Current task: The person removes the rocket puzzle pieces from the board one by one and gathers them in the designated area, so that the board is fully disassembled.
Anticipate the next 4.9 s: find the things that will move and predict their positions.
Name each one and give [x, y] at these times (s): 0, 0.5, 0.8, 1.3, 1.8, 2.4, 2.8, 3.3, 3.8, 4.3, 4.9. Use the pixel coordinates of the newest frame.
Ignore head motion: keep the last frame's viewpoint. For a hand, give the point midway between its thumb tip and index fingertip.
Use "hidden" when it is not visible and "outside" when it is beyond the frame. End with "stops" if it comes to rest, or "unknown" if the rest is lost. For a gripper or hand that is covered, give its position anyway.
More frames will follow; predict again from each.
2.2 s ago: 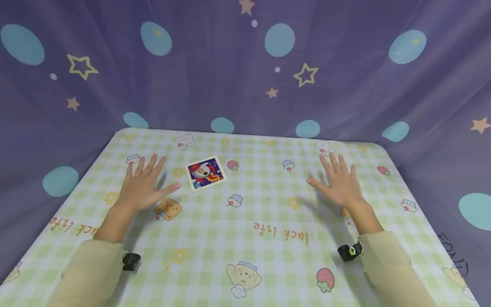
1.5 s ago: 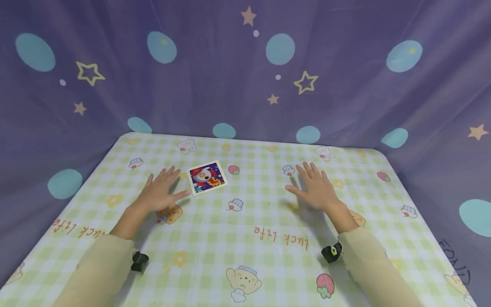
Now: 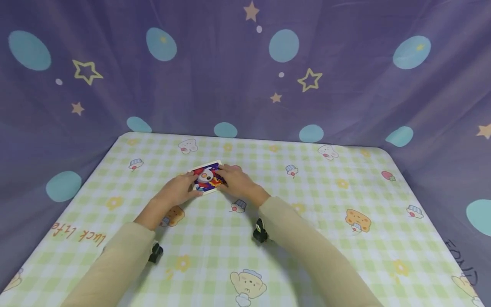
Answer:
square wooden puzzle board: [207, 178] [212, 180] [220, 185] [237, 196] [244, 205] [250, 214] stops
left hand: [195, 184] [199, 185] [207, 190] [222, 201] [228, 209] [233, 219] [234, 219] [237, 216] [250, 223] stops
right hand: [210, 179] [209, 183] [219, 188] [237, 202] [243, 211] [250, 221] [252, 223] [258, 220] [261, 215] [259, 211] [254, 206]

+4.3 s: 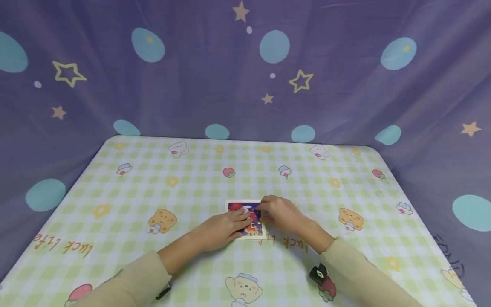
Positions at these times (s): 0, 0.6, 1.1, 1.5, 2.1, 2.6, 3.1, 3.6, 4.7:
dark blue corner puzzle piece: [255, 206] [255, 206] [255, 206] [254, 206] [255, 206] [256, 206] [254, 205] [252, 204] [275, 204]
right hand: [253, 214] [248, 209] [248, 209] [248, 209] [248, 209] [249, 208] [250, 204] [246, 203] [272, 199]

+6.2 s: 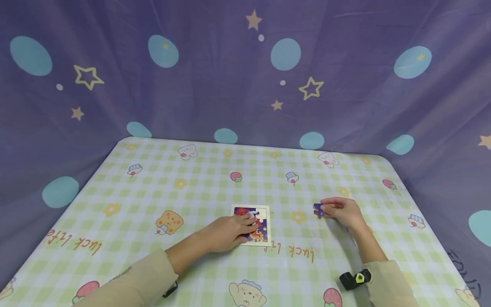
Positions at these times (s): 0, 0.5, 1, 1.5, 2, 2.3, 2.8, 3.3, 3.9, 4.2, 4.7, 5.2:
right hand: [316, 204] [318, 206] [318, 206] [319, 207] [311, 202] [295, 203] [270, 207] [254, 214] [252, 217] [252, 217] [252, 216] [249, 215]

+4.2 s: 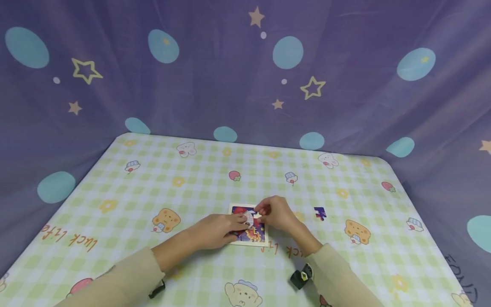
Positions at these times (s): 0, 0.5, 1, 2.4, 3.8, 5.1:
red, white and blue edge puzzle piece: [249, 211] [249, 211] [249, 211] [249, 211] [257, 208] [298, 211]
right hand: [251, 217] [250, 216] [247, 215] [246, 210] [257, 206] [297, 206]

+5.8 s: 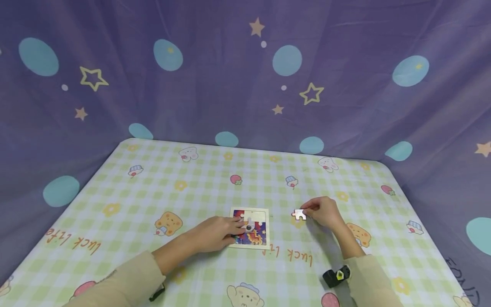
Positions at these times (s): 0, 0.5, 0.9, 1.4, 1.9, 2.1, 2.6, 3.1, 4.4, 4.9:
right hand: [297, 210] [299, 210] [299, 210] [299, 209] [300, 208] [295, 206] [261, 211] [241, 216] [239, 216] [235, 213]

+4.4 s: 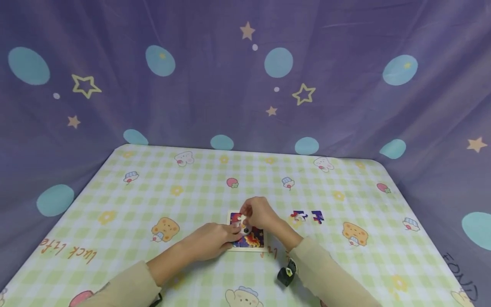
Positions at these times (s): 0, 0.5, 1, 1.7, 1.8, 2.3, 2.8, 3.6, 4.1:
red and purple corner puzzle piece: [236, 217] [236, 217] [236, 217] [237, 216] [238, 216] [237, 216] [237, 216] [258, 205] [276, 208]
right hand: [237, 219] [232, 216] [232, 216] [229, 215] [229, 215] [231, 214] [231, 214] [253, 202] [271, 204]

